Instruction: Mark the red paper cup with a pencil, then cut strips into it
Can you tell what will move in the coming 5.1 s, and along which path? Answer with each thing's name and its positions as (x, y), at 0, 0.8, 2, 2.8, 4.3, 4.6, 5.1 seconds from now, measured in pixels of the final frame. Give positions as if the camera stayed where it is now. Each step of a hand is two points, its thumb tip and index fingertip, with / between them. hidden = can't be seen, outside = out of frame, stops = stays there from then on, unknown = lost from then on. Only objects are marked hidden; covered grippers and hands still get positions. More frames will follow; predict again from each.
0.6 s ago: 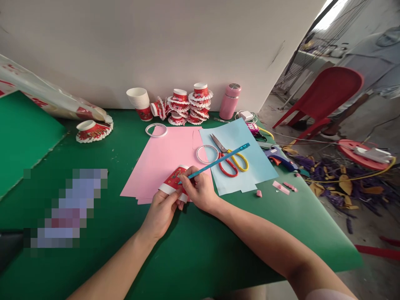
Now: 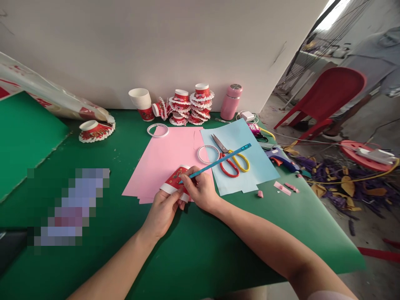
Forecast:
blue pencil: (215, 163) (215, 164) (215, 159) (235, 166) (222, 170) (222, 169) (221, 167)
left hand: (187, 185)/(184, 189) (186, 186)/(186, 185) (186, 186)/(184, 190) (182, 185)/(175, 192) (185, 185)/(184, 183) stops
right hand: (180, 176)/(185, 182) (180, 176)/(184, 181) (184, 176)/(190, 181) (203, 161)/(198, 165) (188, 171)/(184, 176) (188, 172)/(191, 179) (188, 173)/(191, 181)

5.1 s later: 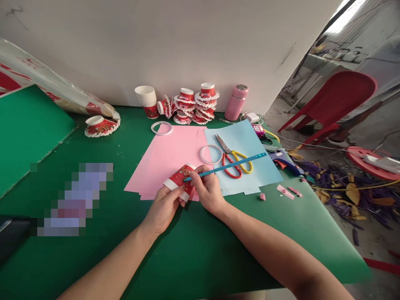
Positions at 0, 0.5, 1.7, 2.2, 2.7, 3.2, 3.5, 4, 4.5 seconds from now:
left hand: (188, 183)/(188, 183) (188, 183)/(189, 172) (188, 184)/(189, 172) (188, 184)/(188, 185) (188, 184)/(189, 178) (188, 184)/(188, 184) (188, 184)/(189, 183) (188, 184)/(190, 177) (187, 184)/(188, 174)

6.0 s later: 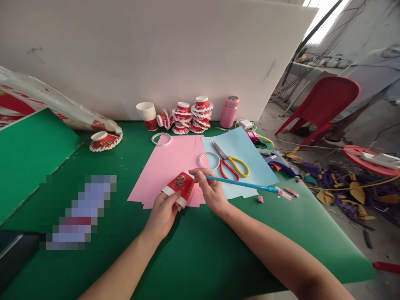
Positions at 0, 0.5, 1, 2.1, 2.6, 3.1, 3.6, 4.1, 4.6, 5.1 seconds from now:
blue pencil: (237, 182) (222, 174) (218, 170) (218, 168) (218, 169) (217, 166) (217, 168) (217, 165) (217, 167) (216, 169)
left hand: (184, 189)/(182, 189) (187, 189)/(187, 187) (186, 190)/(186, 187) (186, 191)/(187, 185) (186, 191)/(188, 187) (187, 190)/(188, 180) (186, 190)/(188, 182) (186, 190)/(187, 179) (187, 190)/(188, 186) (187, 191)/(187, 183)
right hand: (198, 172)/(189, 176) (189, 176)/(190, 182) (187, 178)/(189, 186) (187, 181)/(192, 187) (186, 181)/(190, 188) (188, 181)/(192, 187) (187, 181)/(191, 187) (188, 181)/(193, 188) (186, 181)/(190, 187) (186, 181)/(189, 187)

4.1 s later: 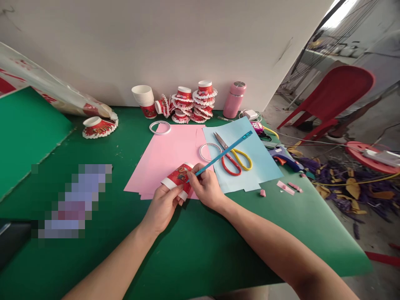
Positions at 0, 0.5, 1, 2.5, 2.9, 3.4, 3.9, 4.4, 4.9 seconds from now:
left hand: (186, 182)/(187, 170) (187, 182)/(188, 178) (187, 182)/(187, 175) (187, 182)/(187, 175) (187, 183)/(187, 180) (187, 183)/(187, 180) (186, 182)/(188, 175) (186, 182)/(187, 173) (186, 182)/(187, 179)

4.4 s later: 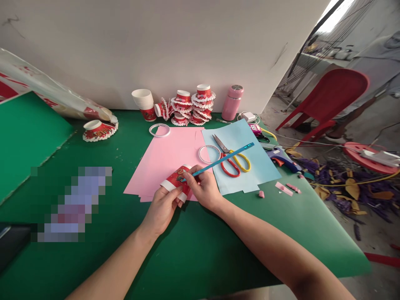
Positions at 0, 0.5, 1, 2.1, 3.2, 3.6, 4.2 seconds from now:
red paper cup with trimmed rim: (178, 182) (178, 182) (178, 182) (169, 172) (172, 163) (171, 165) (161, 171)
blue pencil: (217, 163) (218, 159) (219, 157) (223, 195) (202, 183) (208, 187) (205, 181)
left hand: (185, 184)/(186, 175) (185, 184)/(186, 181) (185, 184)/(184, 183) (183, 186)/(181, 180) (176, 184)/(178, 190) (172, 182)/(168, 194) (174, 175)/(144, 157)
right hand: (185, 173)/(187, 180) (187, 173)/(190, 181) (188, 172)/(193, 179) (208, 159)/(205, 157) (182, 161)/(183, 151) (187, 164)/(184, 154) (200, 154)/(195, 145)

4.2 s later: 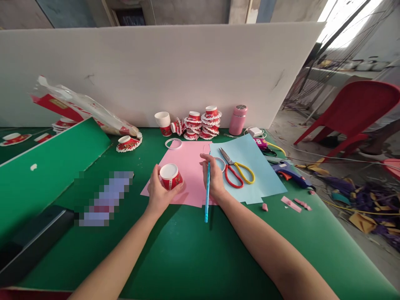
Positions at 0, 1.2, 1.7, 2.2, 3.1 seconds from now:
red paper cup with trimmed rim: (171, 178) (179, 168) (182, 166) (190, 166) (180, 165)
blue pencil: (208, 188) (203, 190) (196, 193) (203, 189) (236, 171)
left hand: (181, 182)/(159, 165) (175, 158)/(180, 159) (175, 159)/(184, 158) (195, 179)/(174, 152) (186, 169)/(168, 154)
right hand: (204, 164)/(200, 156) (195, 169)/(194, 158) (192, 173)/(187, 166) (203, 166)/(202, 164) (228, 147)/(226, 140)

